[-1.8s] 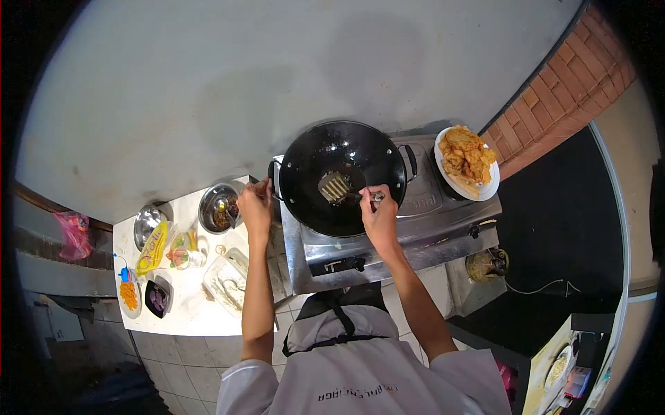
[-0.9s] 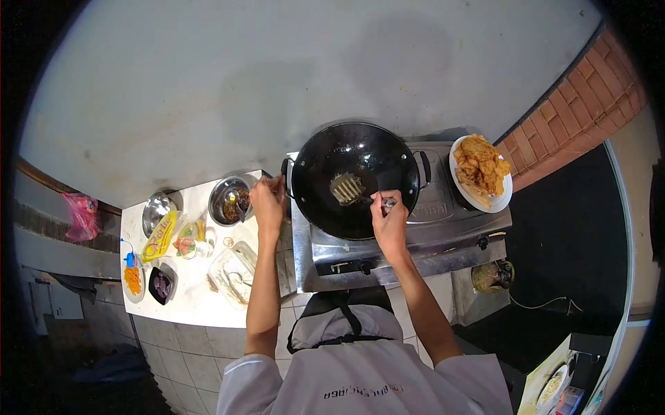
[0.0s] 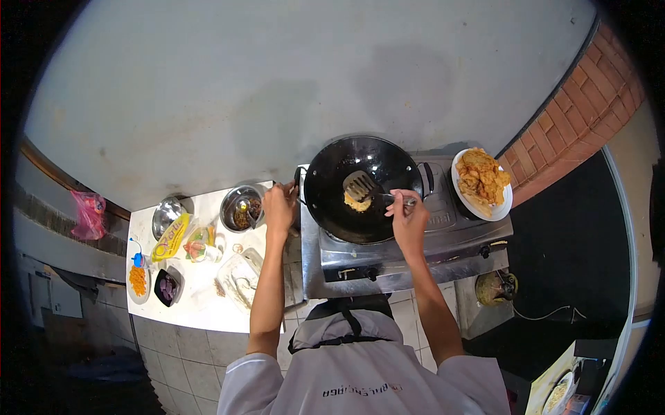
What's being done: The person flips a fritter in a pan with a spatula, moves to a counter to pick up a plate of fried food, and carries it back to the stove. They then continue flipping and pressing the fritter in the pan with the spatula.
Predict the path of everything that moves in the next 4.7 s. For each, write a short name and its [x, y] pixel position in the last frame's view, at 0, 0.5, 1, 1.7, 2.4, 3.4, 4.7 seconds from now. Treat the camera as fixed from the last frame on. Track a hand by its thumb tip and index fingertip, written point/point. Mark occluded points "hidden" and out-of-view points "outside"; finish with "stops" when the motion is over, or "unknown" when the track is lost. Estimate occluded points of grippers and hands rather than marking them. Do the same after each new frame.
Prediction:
slotted metal spatula: [371, 191] [371, 207] [370, 206] [372, 201] [371, 208] [386, 192] [379, 199]
left hand: [295, 186]/[292, 182] [296, 190]/[293, 184] [295, 190]/[292, 184] [294, 191]/[291, 188] [294, 191]/[290, 193] [303, 230]/[298, 219] [311, 239]/[311, 230]
right hand: [396, 194]/[393, 193] [397, 205]/[395, 205] [394, 205]/[393, 207] [400, 199]/[398, 200] [394, 206]/[395, 209] [420, 195]/[415, 192] [412, 191]/[408, 193]

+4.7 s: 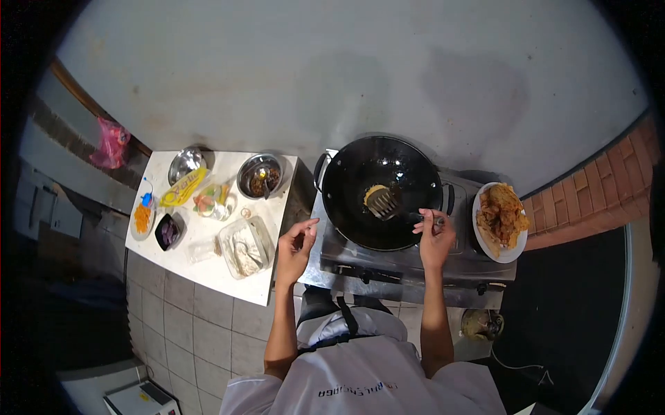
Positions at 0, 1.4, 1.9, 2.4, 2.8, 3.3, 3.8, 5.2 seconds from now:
slotted metal spatula: [395, 209] [413, 205] [419, 212] [397, 200] [390, 191] [389, 194] [416, 207] [408, 220]
small round golden fritter: [376, 197] [376, 197] [376, 197] [364, 190] [361, 187] [385, 210] stops
left hand: [317, 229]/[319, 220] [317, 250]/[324, 253] [322, 258]/[330, 260] [324, 261]/[332, 265] [324, 256]/[331, 262] [323, 250]/[328, 259] [322, 249]/[326, 261] [323, 257]/[332, 260]
right hand: [429, 211]/[425, 211] [445, 208]/[441, 207] [435, 201]/[438, 203] [414, 183]/[416, 187] [398, 185]/[403, 183] [399, 190]/[402, 187] [430, 200]/[433, 200] [425, 216]/[427, 216]

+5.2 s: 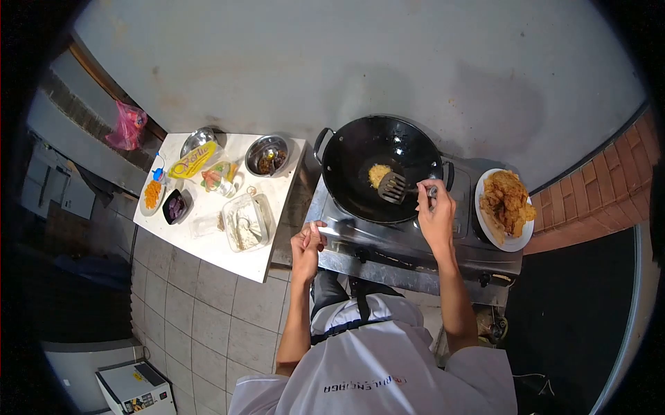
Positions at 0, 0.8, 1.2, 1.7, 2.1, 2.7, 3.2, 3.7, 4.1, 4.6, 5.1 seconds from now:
slotted metal spatula: [404, 190] [416, 181] [418, 175] [396, 169] [386, 169] [413, 181] [388, 183] [386, 183] [386, 182] [382, 177] [375, 175]
small round golden fritter: [379, 175] [379, 175] [379, 175] [369, 173] [360, 177] [374, 176] stops
left hand: [316, 223]/[326, 228] [314, 230]/[306, 228] [317, 230]/[307, 219] [307, 234]/[302, 218] [309, 224]/[295, 213] [299, 230]/[281, 208] [285, 239]/[271, 235] [300, 227]/[288, 220] [305, 219]/[300, 210] [303, 153]/[304, 146] [309, 145]/[308, 140]
right hand: [421, 186]/[423, 187] [434, 173]/[436, 175] [432, 164]/[435, 167] [409, 167]/[412, 165] [398, 178]/[402, 170] [442, 169]/[442, 170] [414, 175]/[416, 178] [413, 181]/[416, 183] [409, 180]/[413, 183] [409, 172]/[411, 178] [396, 171]/[400, 175]

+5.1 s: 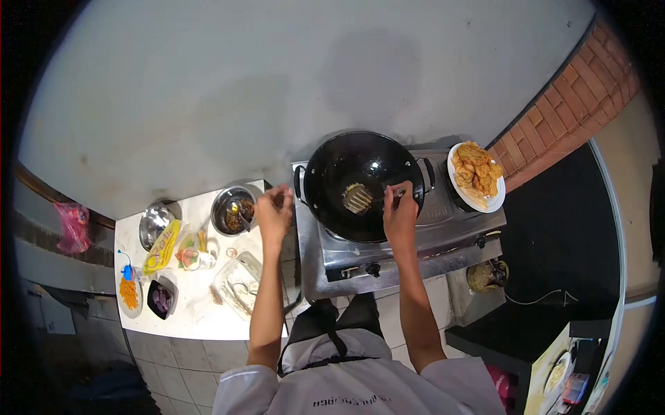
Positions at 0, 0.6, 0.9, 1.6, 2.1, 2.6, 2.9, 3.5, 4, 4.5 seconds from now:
slotted metal spatula: [370, 198] [385, 205] [379, 206] [375, 200] [374, 201] [386, 197] [374, 198] [372, 199] [377, 200] [397, 194]
right hand: [389, 188]/[394, 190] [421, 190]/[420, 194] [412, 191]/[410, 196] [401, 188]/[403, 193] [397, 188]/[401, 191] [416, 191]/[415, 194] [408, 188]/[407, 193] [405, 194]/[405, 198] [411, 194]/[409, 197] [422, 180]/[423, 184]

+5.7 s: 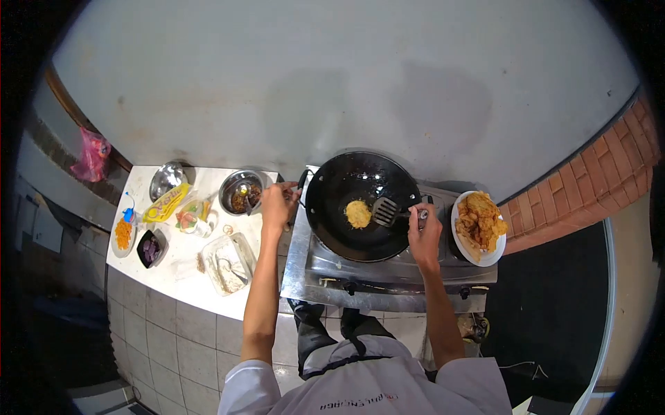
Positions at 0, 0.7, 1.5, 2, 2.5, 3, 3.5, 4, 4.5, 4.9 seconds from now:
slotted metal spatula: [397, 214] [375, 214] [395, 227] [373, 224] [374, 223] [380, 218] [383, 219] [383, 219] [394, 212] [398, 217]
small round golden fritter: [357, 214] [345, 207] [360, 212] stops
right hand: [413, 210]/[415, 210] [388, 226]/[393, 222] [431, 241]/[426, 241] [403, 230]/[400, 232] [396, 230]/[399, 231] [399, 220]/[403, 222] [400, 219]/[406, 219] [401, 217]/[405, 219] [414, 218]/[416, 219] [409, 214]/[412, 214]

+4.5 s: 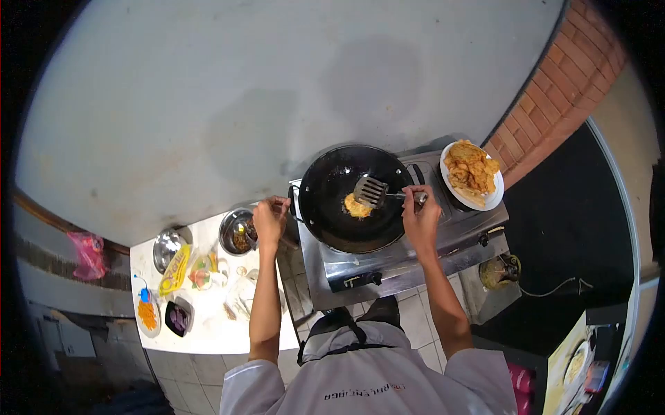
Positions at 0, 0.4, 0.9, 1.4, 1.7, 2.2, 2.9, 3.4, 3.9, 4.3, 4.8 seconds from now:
slotted metal spatula: [386, 194] [392, 196] [374, 201] [363, 201] [368, 205] [380, 204] [369, 205] [375, 199] [398, 187] [384, 195] [381, 192]
small round golden fritter: [357, 205] [357, 205] [350, 205] [340, 207] [341, 212] [352, 208] [352, 208] [352, 208] [352, 208] [351, 207] [346, 206]
right hand: [406, 192]/[408, 192] [400, 190]/[403, 189] [393, 194]/[396, 194] [374, 201]/[377, 199] [381, 204]/[384, 202] [410, 191]/[409, 195] [390, 197]/[392, 201] [395, 192]/[395, 193] [402, 184]/[406, 182] [394, 187]/[397, 187] [388, 196]/[391, 191]

